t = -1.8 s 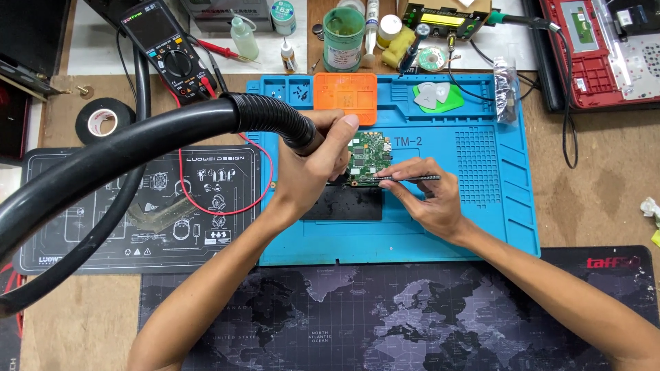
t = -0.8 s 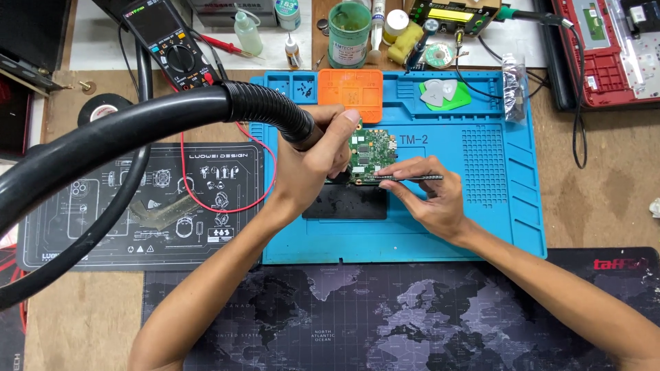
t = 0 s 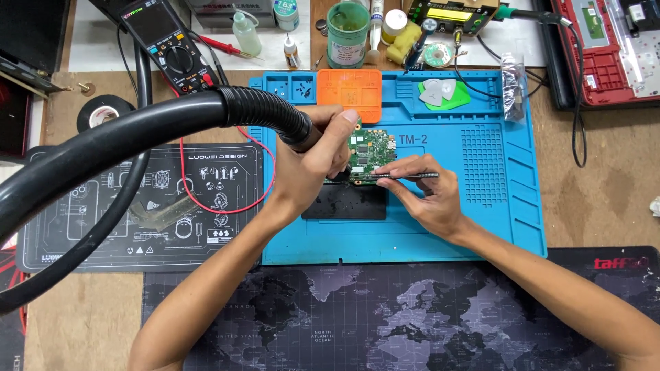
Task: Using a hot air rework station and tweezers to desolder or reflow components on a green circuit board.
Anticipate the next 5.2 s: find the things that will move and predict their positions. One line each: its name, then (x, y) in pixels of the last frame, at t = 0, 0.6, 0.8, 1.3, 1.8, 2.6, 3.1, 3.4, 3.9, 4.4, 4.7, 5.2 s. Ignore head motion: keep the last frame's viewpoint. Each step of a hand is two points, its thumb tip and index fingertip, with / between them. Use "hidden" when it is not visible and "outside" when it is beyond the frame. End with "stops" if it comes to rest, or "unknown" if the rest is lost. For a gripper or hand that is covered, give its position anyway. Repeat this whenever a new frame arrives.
black hot air gun with hose: (305, 137) (304, 135) (308, 137) (312, 140) (321, 148) (339, 143) (339, 142) (333, 141) (331, 141) (331, 139) (328, 138) (335, 139)
dark metal tweezers: (400, 177) (400, 176) (400, 176) (400, 176) (399, 176) (418, 172) (412, 171) stops
left hand: (357, 115)/(335, 163) (356, 113)/(335, 162) (358, 114)/(336, 164) (363, 116)/(339, 165) (371, 123)/(345, 171) (392, 118)/(368, 167) (389, 116)/(364, 166) (385, 118)/(359, 167) (382, 117)/(359, 165) (381, 116)/(356, 163) (378, 114)/(354, 162) (382, 117)/(363, 165)
right hand: (381, 180)/(393, 176) (381, 180)/(393, 176) (381, 180)/(393, 176) (381, 179)/(393, 176) (381, 181)/(393, 176) (400, 176)/(415, 170) (395, 176)/(408, 170) stops

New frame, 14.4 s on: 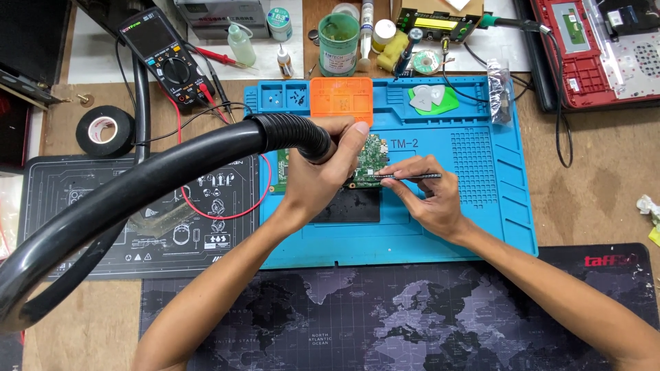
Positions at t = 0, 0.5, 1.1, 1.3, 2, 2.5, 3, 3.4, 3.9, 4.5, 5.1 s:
black hot air gun with hose: (323, 150) (299, 143) (257, 147) (251, 145) (206, 130) (207, 126) (192, 120) (196, 119) (196, 120) (302, 152) (316, 149)
dark metal tweezers: (402, 177) (413, 165) (404, 173) (399, 170) (362, 125) (385, 90) (369, 94) (367, 95) (378, 91) (408, 178) (416, 175)
tiny black chip: hidden hidden hidden (342, 187) (336, 109) (335, 102) (321, 107) (320, 106) (325, 108) stops
left hand: (369, 123)/(348, 172) (351, 114)/(333, 168) (298, 111)/(288, 168) (293, 111)/(284, 167) (227, 82)/(239, 141) (228, 79)/(238, 137) (198, 70)/(211, 122) (202, 72)/(216, 123) (202, 73)/(216, 124) (352, 129)/(333, 178) (364, 127)/(340, 174)
right hand: (385, 180)/(396, 175) (399, 166)/(414, 163) (391, 177)/(404, 172) (393, 174)/(404, 168) (366, 130)/(359, 136) (376, 89)/(389, 84) (360, 97)/(374, 90) (358, 98)/(371, 90) (368, 96)/(380, 86) (394, 184)/(409, 177) (400, 178)/(415, 174)

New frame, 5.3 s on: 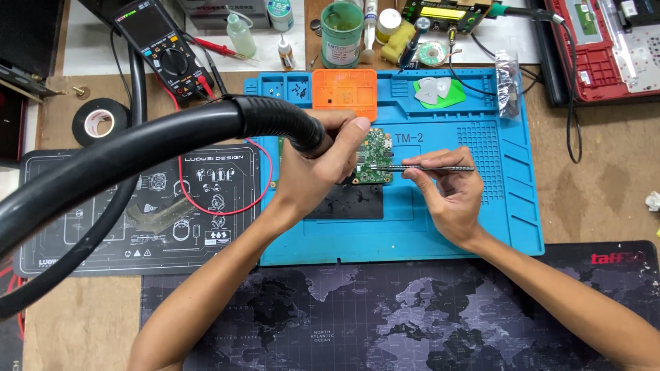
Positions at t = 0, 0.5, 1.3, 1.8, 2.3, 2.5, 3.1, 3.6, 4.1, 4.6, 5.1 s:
dark metal tweezers: (424, 168) (405, 179) (404, 178) (406, 178) (403, 178) stops
right hand: (409, 170)/(425, 167) (388, 184)/(404, 180) (390, 181)/(403, 176) (391, 180)/(407, 178) (387, 181)/(402, 177) stops

